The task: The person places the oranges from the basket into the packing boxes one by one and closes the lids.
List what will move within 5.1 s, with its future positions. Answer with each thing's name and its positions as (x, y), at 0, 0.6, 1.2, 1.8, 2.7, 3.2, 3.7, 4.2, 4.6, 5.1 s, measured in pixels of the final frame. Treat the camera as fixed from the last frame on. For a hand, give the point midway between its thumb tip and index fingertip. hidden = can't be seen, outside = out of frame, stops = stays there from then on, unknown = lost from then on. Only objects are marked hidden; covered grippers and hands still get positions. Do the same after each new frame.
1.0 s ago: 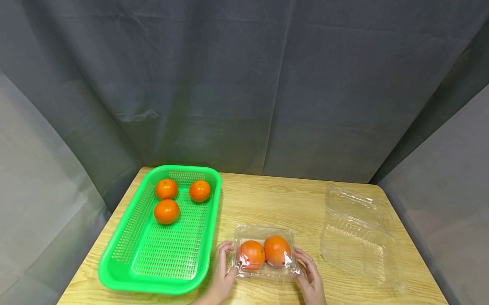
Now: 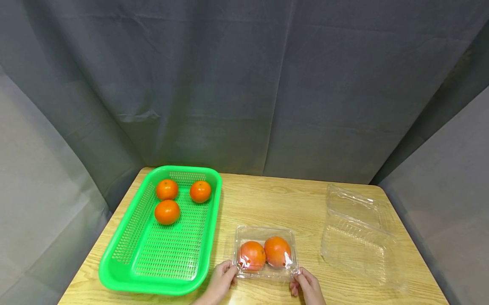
small clear plastic box with two oranges: (266, 253) (265, 253) (265, 253) (266, 252) (265, 252) (266, 248) (267, 237) (268, 224) (268, 216) (267, 207)
left hand: (244, 269) (244, 269) (244, 270) (242, 265) (254, 258) (256, 254) (259, 241) (261, 226) (261, 217) (260, 207)
right hand: (299, 273) (301, 273) (300, 273) (301, 268) (290, 261) (290, 257) (291, 246) (291, 233) (289, 224) (288, 214)

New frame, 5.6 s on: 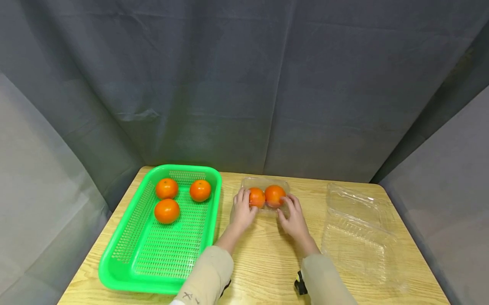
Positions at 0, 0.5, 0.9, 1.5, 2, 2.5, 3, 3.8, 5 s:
small clear plastic box with two oranges: (265, 197) (264, 191) (263, 188) stops
left hand: (259, 198) (258, 192) (257, 189) (257, 188) (256, 189) (262, 196) (277, 208) (306, 227) (328, 238)
right hand: (286, 203) (284, 197) (283, 194) (282, 193) (286, 195) (296, 205) (311, 212) (351, 229) (405, 260)

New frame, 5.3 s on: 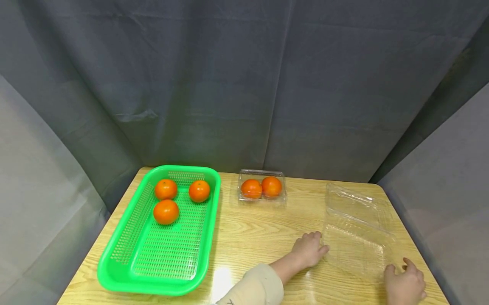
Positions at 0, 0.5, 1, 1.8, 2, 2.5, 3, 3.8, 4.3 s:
large clear plastic clamshell box: (359, 233) (359, 233) (357, 233) (351, 235) (346, 235) (338, 238) (332, 238) (328, 235) (322, 231)
left hand: (330, 239) (330, 240) (328, 242) (324, 241) (321, 237) (314, 225) (308, 222) (304, 220) (298, 219)
right hand: (403, 261) (406, 264) (403, 265) (397, 267) (395, 268) (391, 269) (386, 268) (379, 263) (372, 260)

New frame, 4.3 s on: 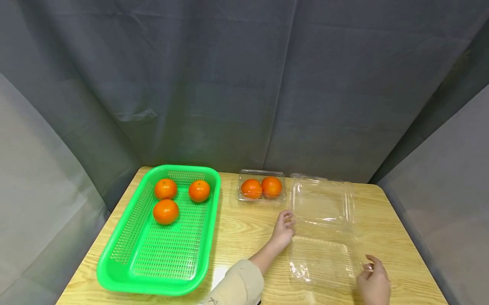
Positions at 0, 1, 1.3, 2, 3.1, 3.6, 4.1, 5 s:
large clear plastic clamshell box: (322, 231) (304, 226) (297, 224) (282, 221) (266, 217) stops
left hand: (298, 220) (280, 216) (274, 215) (259, 213) (244, 209) stops
right hand: (372, 260) (349, 255) (342, 252) (325, 247) (307, 241) (304, 238) (302, 226) (303, 230)

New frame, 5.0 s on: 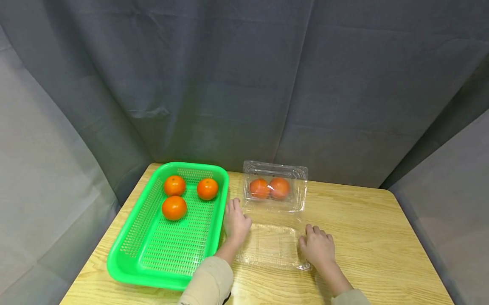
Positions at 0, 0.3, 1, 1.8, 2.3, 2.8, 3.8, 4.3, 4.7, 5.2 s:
left hand: (249, 207) (254, 207) (260, 201) (229, 196) (204, 195) (193, 198) (188, 202) (188, 202) (189, 202) (194, 201)

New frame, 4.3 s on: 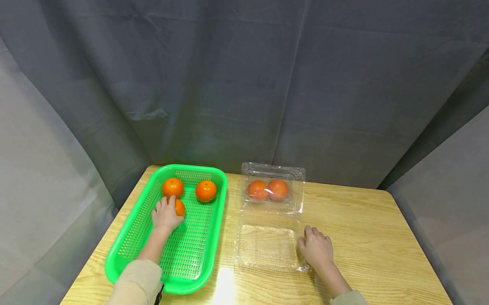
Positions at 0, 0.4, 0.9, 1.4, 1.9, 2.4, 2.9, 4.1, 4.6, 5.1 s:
orange: (173, 210) (174, 210) (178, 208) (187, 202) (193, 199) (211, 198) (236, 202) (279, 217) (283, 224) (285, 231)
left hand: (187, 204) (187, 204) (193, 203) (202, 199) (207, 197) (224, 195) (249, 201) (291, 219) (295, 226) (297, 231)

